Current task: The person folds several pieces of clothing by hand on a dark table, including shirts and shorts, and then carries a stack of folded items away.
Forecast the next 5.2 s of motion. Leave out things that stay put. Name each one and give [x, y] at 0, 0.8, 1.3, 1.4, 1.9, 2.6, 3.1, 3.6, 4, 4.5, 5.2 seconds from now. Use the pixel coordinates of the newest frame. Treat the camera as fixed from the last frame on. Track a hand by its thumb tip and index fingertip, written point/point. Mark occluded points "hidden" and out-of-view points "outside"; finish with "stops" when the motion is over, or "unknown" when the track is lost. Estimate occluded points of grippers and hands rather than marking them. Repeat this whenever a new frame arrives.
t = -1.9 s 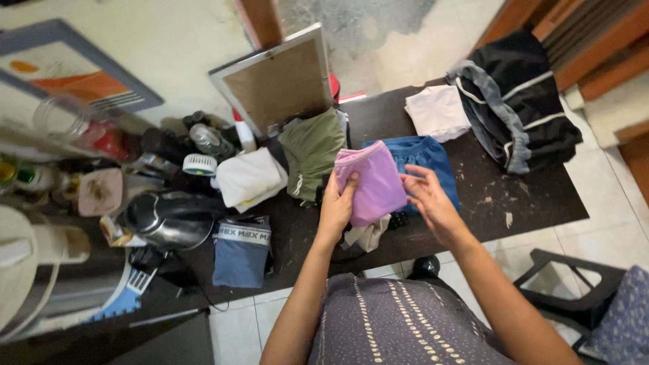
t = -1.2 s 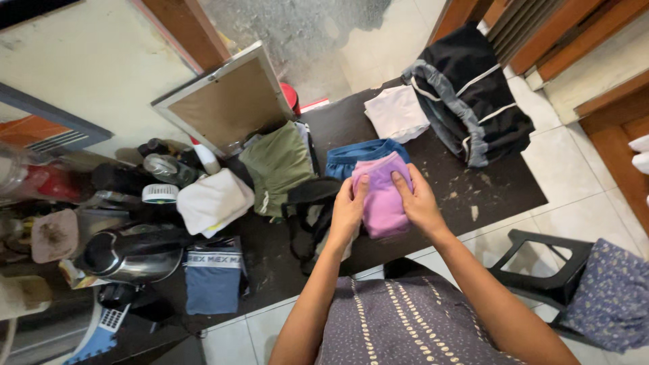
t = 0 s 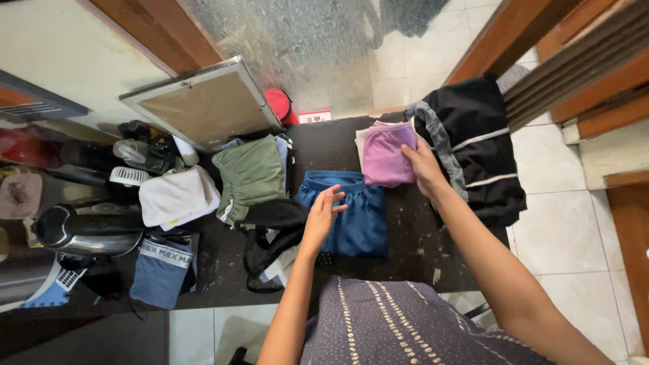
pink folded underwear: [388, 154] [382, 148] [377, 145] [377, 145] [372, 147] [385, 145] stops
black bra: [274, 223] [274, 223] [274, 223] [274, 223] [274, 223] [277, 217] [264, 226] [295, 203] [343, 209] [379, 183] [347, 213]
cream white underwear: [281, 264] [281, 264] [281, 264] [281, 264] [281, 264] [301, 256] [300, 263] [326, 267] [338, 249] [340, 250] [336, 239]
left hand: [328, 192]/[339, 187] [334, 183]/[344, 181] [331, 198]/[337, 193] [328, 200]/[335, 195] [316, 220]/[297, 219] [301, 227]/[275, 227] [235, 220]/[226, 203] [245, 194]/[244, 162] [312, 169]/[336, 167] [359, 230]/[367, 211] [342, 233]/[339, 208]
right hand: [404, 147]/[401, 136] [396, 148]/[405, 129] [367, 168]/[367, 141] [367, 170]/[366, 142] [366, 169]/[364, 141] [391, 201]/[384, 193] [385, 209]/[375, 202] [340, 219]/[321, 181] [381, 223]/[341, 212] [419, 156]/[403, 145] [366, 227]/[363, 181]

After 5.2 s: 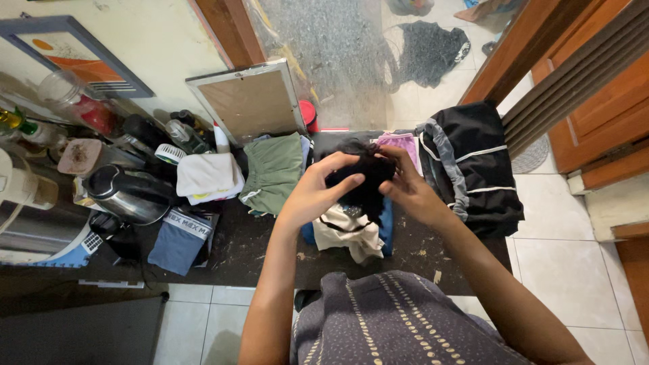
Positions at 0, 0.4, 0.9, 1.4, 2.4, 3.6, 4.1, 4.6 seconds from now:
black bra: [365, 177] [372, 171] [377, 182] [376, 201] [381, 170] [394, 179] [406, 148] [400, 155]
left hand: [362, 180]/[360, 165] [362, 171]/[359, 157] [364, 162]/[363, 156] [383, 198]/[357, 189] [359, 144]/[370, 148] [375, 158]/[383, 165] [399, 147]/[383, 150] [393, 156]/[369, 144]
right hand: [380, 187]/[380, 151] [375, 182]/[389, 156] [384, 164]/[393, 160] [387, 181]/[393, 180] [381, 208]/[370, 198] [402, 188]/[399, 168] [404, 143]/[433, 122] [395, 162]/[419, 137]

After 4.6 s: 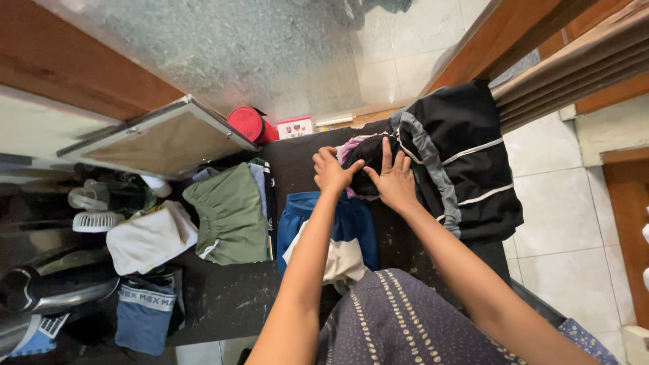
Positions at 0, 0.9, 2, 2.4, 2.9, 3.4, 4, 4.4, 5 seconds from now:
cream white underwear: [335, 260] [331, 262] [341, 286] [342, 289] [344, 289] [414, 307] [561, 325] [527, 295] [523, 296]
left hand: [362, 163]/[331, 151] [314, 272]/[300, 251] [318, 274]/[325, 262] [293, 250]/[304, 240] [317, 283]/[326, 269] [435, 292]/[441, 261] [462, 218]/[452, 198] [477, 291]/[478, 277] [520, 275]/[522, 240]
right hand: [365, 171]/[389, 138] [357, 259]/[356, 238] [351, 308]/[349, 315] [403, 335]/[403, 343] [396, 339]/[399, 336] [440, 315]/[432, 281] outside [645, 299]/[632, 286] [599, 321]/[599, 281]

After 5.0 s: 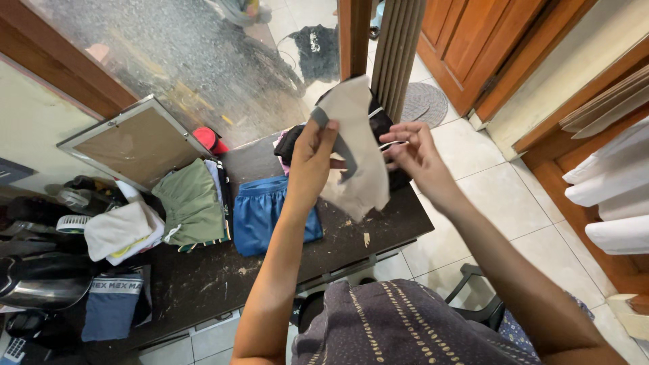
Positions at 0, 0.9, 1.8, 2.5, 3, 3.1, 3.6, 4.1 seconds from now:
cream white underwear: [355, 150] [346, 124] [339, 158] [345, 198] [295, 184] [297, 195] [310, 248] [312, 231]
left hand: [333, 123]/[340, 113] [331, 141]/[325, 119] [237, 163]/[232, 153] [250, 206]/[246, 202] [211, 200]/[215, 183] [215, 220]/[220, 205] [240, 273]/[245, 268] [249, 212]/[251, 211]
right hand: [395, 146]/[395, 129] [382, 153]/[388, 126] [438, 163]/[432, 148] [446, 184]/[444, 173] [399, 191]/[388, 177] [394, 210]/[382, 199] [382, 270]/[375, 264] [376, 221]/[386, 230]

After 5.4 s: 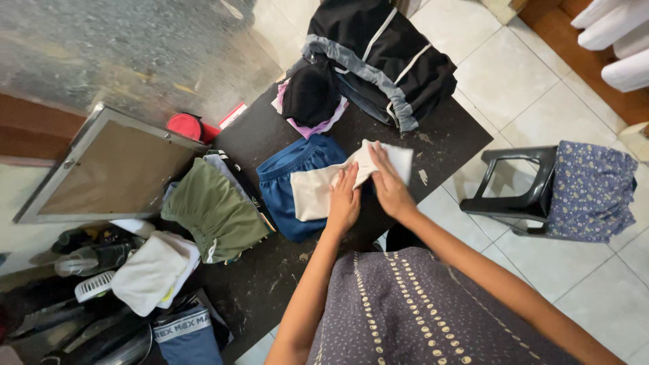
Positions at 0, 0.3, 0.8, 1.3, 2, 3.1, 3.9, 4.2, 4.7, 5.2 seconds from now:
cream white underwear: [345, 180] [358, 157] [335, 167] [350, 176] [345, 167] [307, 80] [309, 61] [309, 61] hidden hidden
left hand: [360, 188]/[356, 164] [346, 169]/[354, 155] [320, 169]/[333, 164] [333, 182]/[334, 164] [312, 168]/[319, 136] [299, 95]/[284, 82] outside outside outside outside
right hand: [373, 173]/[369, 147] [343, 158]/[341, 125] [356, 158]/[355, 124] [367, 160]/[359, 151] [376, 158]/[376, 174] [384, 111]/[375, 95] outside outside unknown

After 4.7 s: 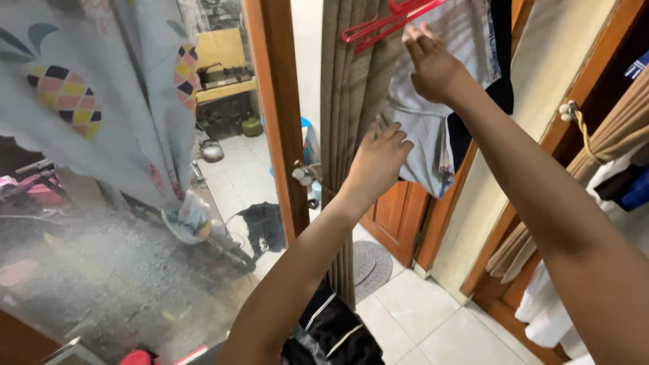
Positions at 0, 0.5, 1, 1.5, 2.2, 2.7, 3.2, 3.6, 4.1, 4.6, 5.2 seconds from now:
light blue-grey shorts: [436, 112] [430, 111] [484, 132] [506, 140] hidden hidden [535, 158] [533, 178] [533, 184] [562, 202] [494, 158]
black shorts: [492, 96] [492, 96] [492, 96] [492, 96] [492, 96] [492, 96] [471, 186] [481, 181] [484, 182] [517, 177] [460, 186]
navy blue shorts: [396, 175] [396, 175] [396, 175] [396, 175] [396, 175] [396, 175] [396, 175] [396, 175] [396, 175] [396, 175] [434, 162]
red plastic hangers: [390, 20] [405, 33] [464, 42] [463, 32] [435, 35] [449, 41] [468, 30] [468, 30] [468, 30] [451, 43] [457, 35]
left hand: [395, 156]/[406, 149] [317, 134]/[317, 125] [396, 106]/[390, 89] [435, 94]/[432, 93] [417, 87]/[414, 85] [431, 72]/[424, 73] [515, 90]/[494, 105] [502, 92]/[514, 76] [530, 114]/[533, 96] [410, 95]/[412, 77] [459, 80]/[463, 76]
right hand: [412, 76]/[406, 40] [407, 47]/[414, 25] [496, 30]/[498, 33] [479, 63]/[492, 29] unknown

